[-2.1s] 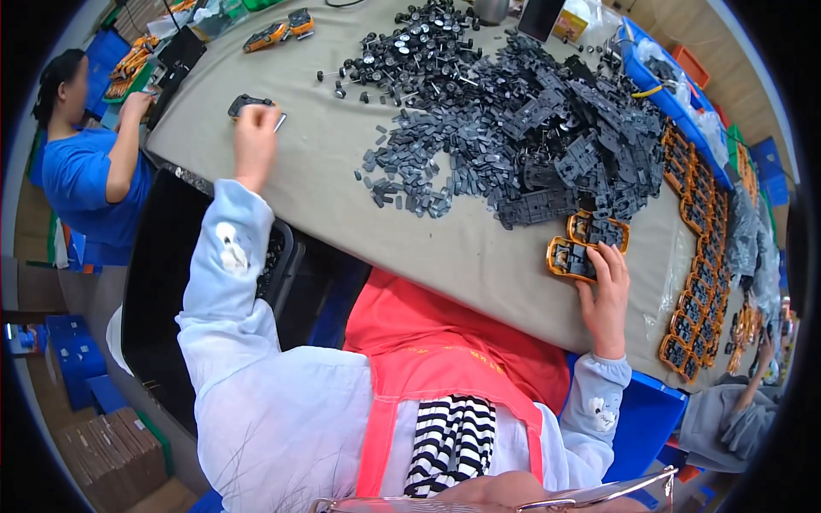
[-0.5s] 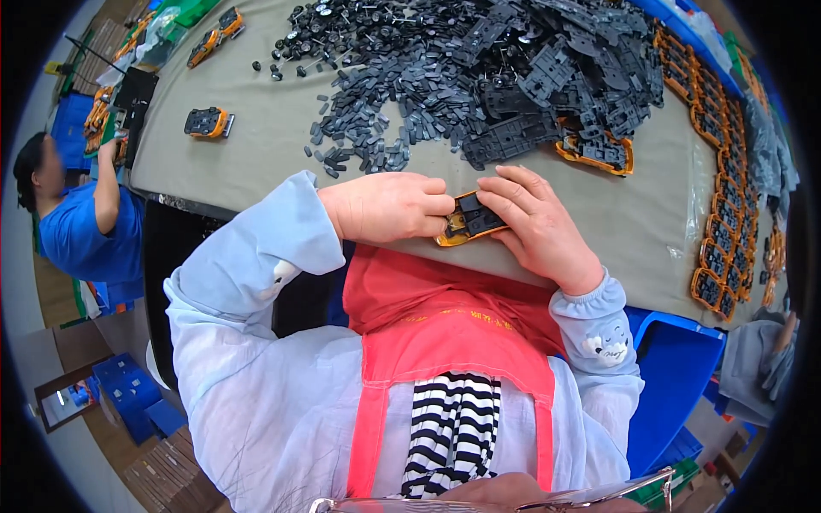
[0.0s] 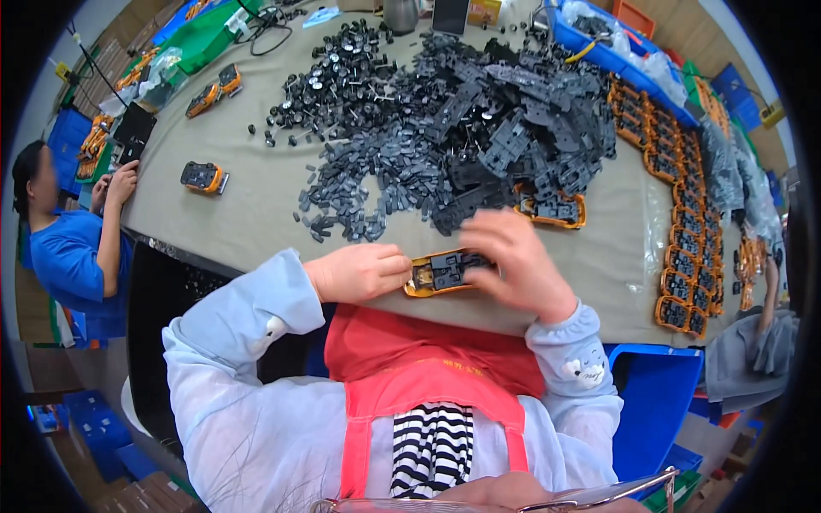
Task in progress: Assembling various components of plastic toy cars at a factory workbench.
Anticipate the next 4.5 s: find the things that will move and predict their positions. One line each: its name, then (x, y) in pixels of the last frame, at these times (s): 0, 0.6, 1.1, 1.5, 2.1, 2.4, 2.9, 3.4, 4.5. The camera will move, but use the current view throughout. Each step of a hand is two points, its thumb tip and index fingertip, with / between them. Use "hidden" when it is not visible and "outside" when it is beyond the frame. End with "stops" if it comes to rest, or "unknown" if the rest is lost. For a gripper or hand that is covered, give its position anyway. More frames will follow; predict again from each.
metal axle with black wheels: hidden hidden hidden hidden (518, 170) (555, 256) (530, 262) (510, 279) (470, 272)
metal axle with black wheels: hidden hidden hidden hidden hidden hidden (352, 107) (362, 260) (414, 272)
left hand: (392, 287)/(408, 277) (375, 211)/(381, 202) (453, 126)/(449, 105) (474, 114)/(478, 103) (411, 166)/(412, 161) (325, 143)/(326, 141) (353, 111)/(349, 106) (364, 280)/(365, 264) (408, 286)/(426, 250)
right hand: (476, 273)/(465, 234) (564, 196)/(569, 171) (506, 164)/(506, 145) (499, 192)/(478, 181) (530, 177)/(530, 167) (558, 243)/(564, 235) (537, 285)/(534, 250) (509, 297)/(512, 261) (476, 293)/(466, 245)

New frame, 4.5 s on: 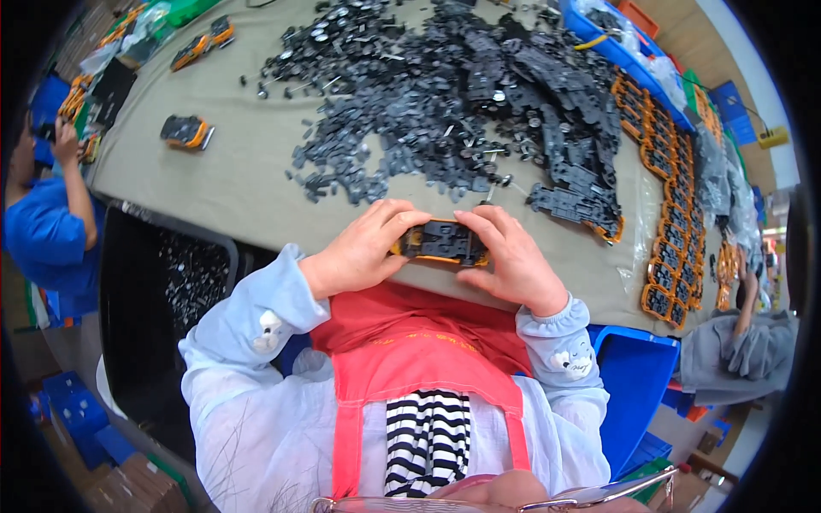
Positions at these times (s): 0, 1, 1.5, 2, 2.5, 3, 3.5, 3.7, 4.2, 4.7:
orange toy car body: (443, 242) (443, 246) (438, 248) (431, 246) (452, 244) (454, 243) (317, 199) (171, 191) (180, 136) (194, 117)
orange toy car body: (604, 227) (604, 227) (604, 227) (604, 227) (604, 227) (604, 227) (604, 227) (604, 227) (604, 227) (568, 200)
black plastic chassis plate: (567, 205) (541, 248) (451, 248) (431, 245) (454, 244) (456, 241) (312, 199) (167, 189) (177, 132) (190, 115)
left hand: (404, 256)/(428, 217) (409, 261)/(428, 213) (408, 264)/(423, 205) (405, 263)/(420, 203) (431, 261)/(441, 230) (438, 262)/(447, 245) (312, 201)/(339, 185) (167, 183)/(187, 174) (172, 137)/(175, 141) (398, 211)/(401, 207)
right hand: (478, 267)/(472, 214) (544, 271)/(554, 250) (477, 279)/(475, 249) (451, 271)/(444, 243) (471, 276)/(483, 218) (474, 245)/(475, 225) (464, 260)/(469, 234) (491, 254)/(490, 242) (535, 220)/(533, 213) (599, 216)/(619, 193)

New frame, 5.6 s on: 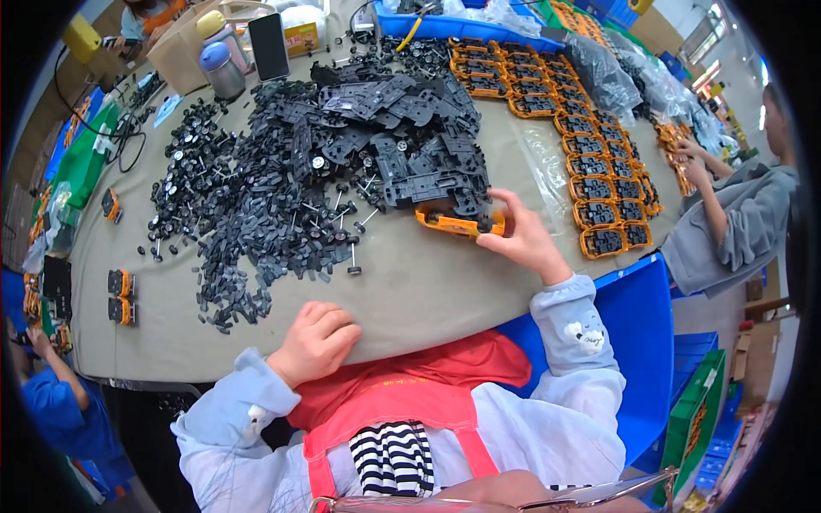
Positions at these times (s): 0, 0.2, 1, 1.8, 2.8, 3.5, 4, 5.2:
orange toy car body: (459, 221) (455, 255) (402, 282) (380, 274) (348, 273) stops
orange toy car body: hidden hidden (589, 167) (499, 183) (446, 200) stops
orange toy car body: hidden hidden (593, 191) (488, 218) (430, 232) stops
orange toy car body: hidden hidden (597, 216) (494, 262) (453, 261) (442, 232) (441, 229) (418, 299)
orange toy car body: hidden hidden (599, 243) (517, 298) (485, 292) (480, 276) (476, 266) (457, 327)
orange toy car body: hidden hidden hidden hidden hidden (470, 40) (471, 59) (514, 160)
left hand: (351, 335)/(357, 327) (371, 341)/(377, 329) (409, 305)/(427, 286) (385, 303)/(399, 285) (474, 320)/(494, 298) (467, 284)/(480, 268) (467, 291)/(483, 276) (449, 347)/(462, 332)
right hand: (482, 245)/(491, 199) (477, 283)/(485, 236) (590, 183)/(597, 162) (486, 213)/(507, 180) (479, 163)/(478, 144) (466, 38)/(475, 33) (466, 61)/(471, 57) (502, 175)/(502, 163)

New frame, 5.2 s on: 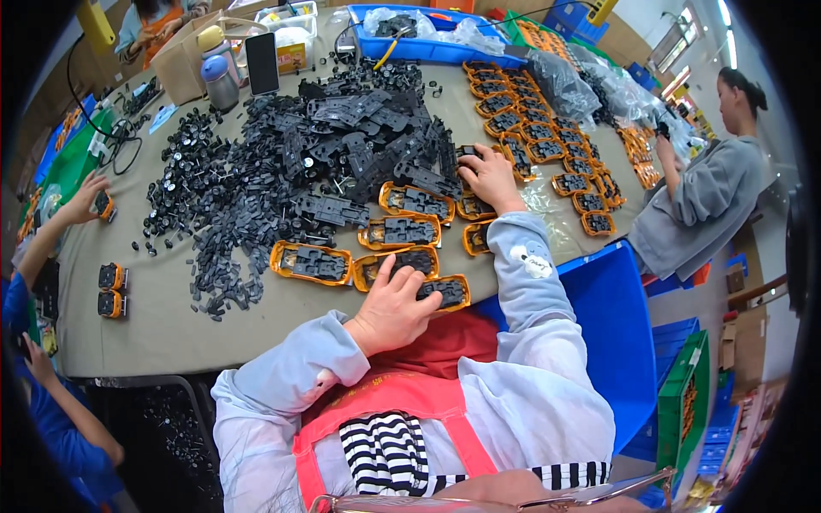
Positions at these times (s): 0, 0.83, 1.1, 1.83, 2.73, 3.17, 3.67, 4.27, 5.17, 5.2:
orange toy car body: (312, 263) (312, 263) (312, 263) (290, 272) (308, 328) (308, 319) (302, 324) (290, 325) stops
orange toy car body: (396, 267) (382, 266) (365, 284) (328, 285) stops
orange toy car body: (434, 294) (423, 293) (408, 307) (373, 325) (338, 323) stops
orange toy car body: (475, 156) (450, 166) (448, 171) stops
orange toy car body: (477, 182) (464, 191) (445, 200) (453, 205) stops
orange toy car body: (476, 208) (470, 221) (445, 233) (460, 231) stops
orange toy car body: (481, 237) (474, 253) (451, 266) (465, 265) stops
left hand: (428, 317)/(439, 299) (415, 319)/(425, 299) (407, 329)/(415, 309) (276, 308)/(274, 280) (243, 334)/(238, 319) (241, 318)/(239, 313) (258, 307)/(252, 306) (237, 355)/(236, 348) (249, 344)/(251, 333) (250, 344)/(253, 334)
right hand: (464, 169)/(465, 159) (482, 193)/(481, 176) (464, 202)/(464, 183) (394, 329)/(376, 302) (321, 341)/(284, 307) (318, 337)/(288, 303) (318, 338)/(287, 308) (309, 334)/(276, 321) stops

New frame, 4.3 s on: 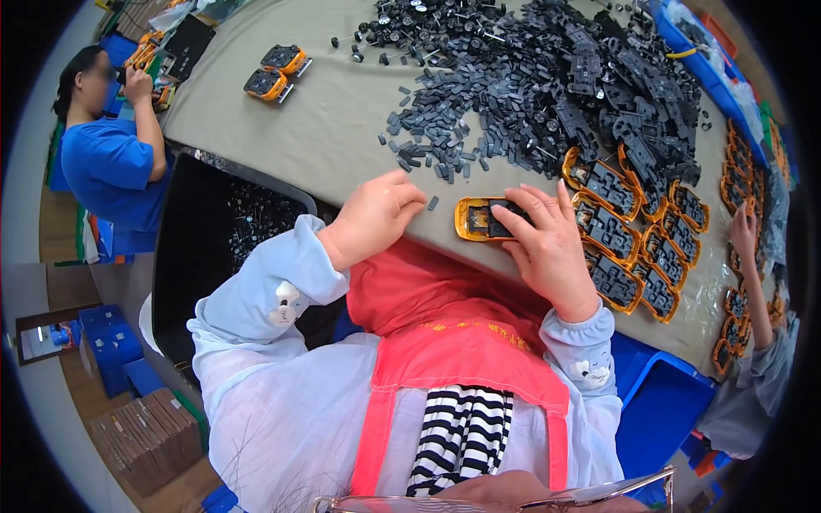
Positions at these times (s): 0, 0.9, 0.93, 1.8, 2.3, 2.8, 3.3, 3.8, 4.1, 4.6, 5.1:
metal axle with black wheels: hidden hidden hidden hidden (545, 152) (602, 139) (580, 206) (544, 207) (536, 211) (538, 217) (537, 218)
metal axle with black wheels: hidden hidden hidden hidden hidden hidden (439, 38) (385, 190) (385, 186) (459, 216) (473, 212)
left hand: (419, 209)/(422, 201) (446, 207)/(458, 199) (447, 209)/(459, 202) (440, 219)/(460, 215) (425, 137)/(433, 131) (418, 78)/(423, 75) (427, 41)/(432, 38) (385, 176)/(386, 169) (386, 188)/(391, 157) (462, 243)/(476, 186) (471, 236)/(491, 189)
right hand: (516, 244)/(502, 209) (514, 238)/(500, 202) (514, 238)/(500, 202) (511, 241)/(499, 206) (573, 174)/(563, 153) (605, 138)/(607, 126) (587, 201)/(589, 188) (541, 201)/(543, 189) (547, 223)/(540, 183) (544, 245)/(534, 190) (538, 245)/(529, 185)

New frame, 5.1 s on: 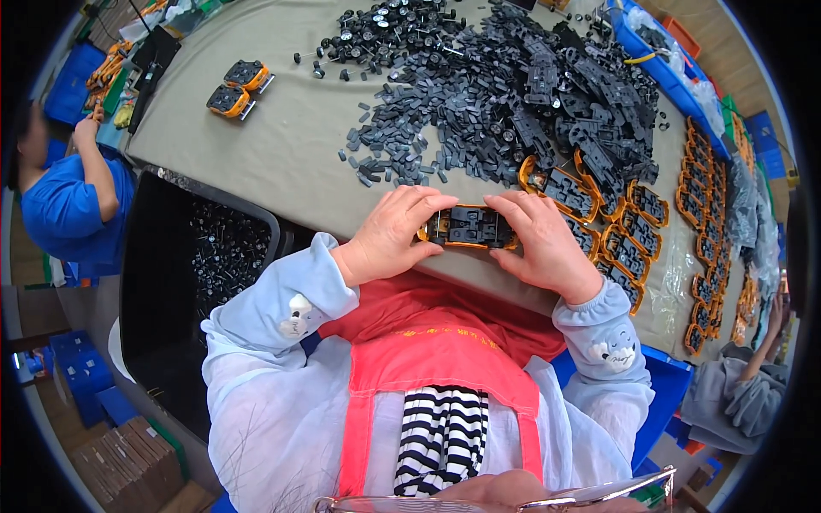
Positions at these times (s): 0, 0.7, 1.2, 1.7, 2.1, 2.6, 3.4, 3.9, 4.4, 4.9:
orange toy car body: (468, 227) (475, 227) (475, 227) (475, 227) (463, 226) (458, 222) (482, 225) (467, 197) (242, 143) (217, 112)
black plastic chassis plate: (600, 168) (602, 163) (546, 187) (519, 199) (465, 226) (458, 221) (485, 224) (466, 195) (240, 140) (214, 109)
left hand: (437, 249)/(455, 202) (438, 245)/(448, 187) (521, 193)/(523, 148) (455, 228)/(458, 180) (429, 243)/(441, 177) (434, 244)/(445, 172) (457, 244)/(473, 221) (429, 236)/(435, 202) (249, 144)/(265, 130) (206, 112)/(205, 115)
right hand: (504, 253)/(492, 196) (602, 179)/(612, 152) (581, 200)/(584, 182) (540, 240)/(548, 205) (499, 251)/(491, 219) (487, 253)/(475, 208) (501, 245)/(500, 201) (496, 210)/(494, 192) (531, 235)/(527, 211) (570, 219)/(570, 201)

